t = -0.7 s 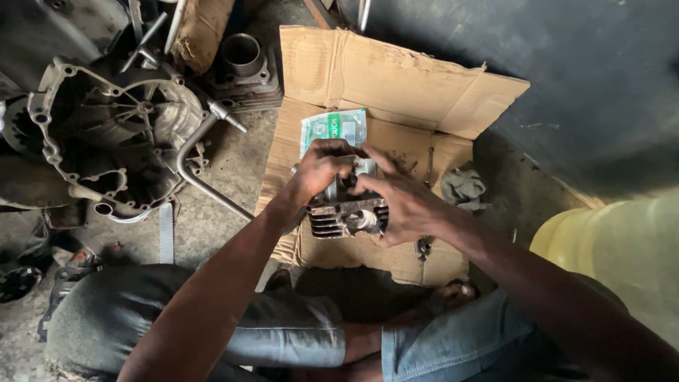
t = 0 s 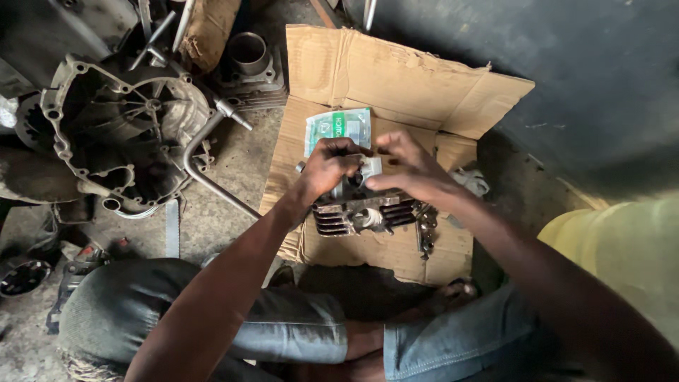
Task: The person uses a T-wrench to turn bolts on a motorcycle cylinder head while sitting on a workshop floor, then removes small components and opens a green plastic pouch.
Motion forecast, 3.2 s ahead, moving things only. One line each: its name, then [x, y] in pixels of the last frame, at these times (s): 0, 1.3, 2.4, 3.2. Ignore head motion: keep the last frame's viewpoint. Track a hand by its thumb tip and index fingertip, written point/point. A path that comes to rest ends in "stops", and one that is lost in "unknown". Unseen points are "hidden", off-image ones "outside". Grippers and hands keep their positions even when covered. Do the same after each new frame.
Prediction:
thin dark engine valve: hidden hidden [428, 170] [444, 153]
left hand: [354, 162]/[360, 163] [355, 170]/[349, 144] [353, 224]/[382, 155] [352, 227]/[370, 161]
right hand: [368, 187]/[377, 139] [402, 158]/[401, 141] [432, 179]/[429, 165] [451, 158]/[438, 146]

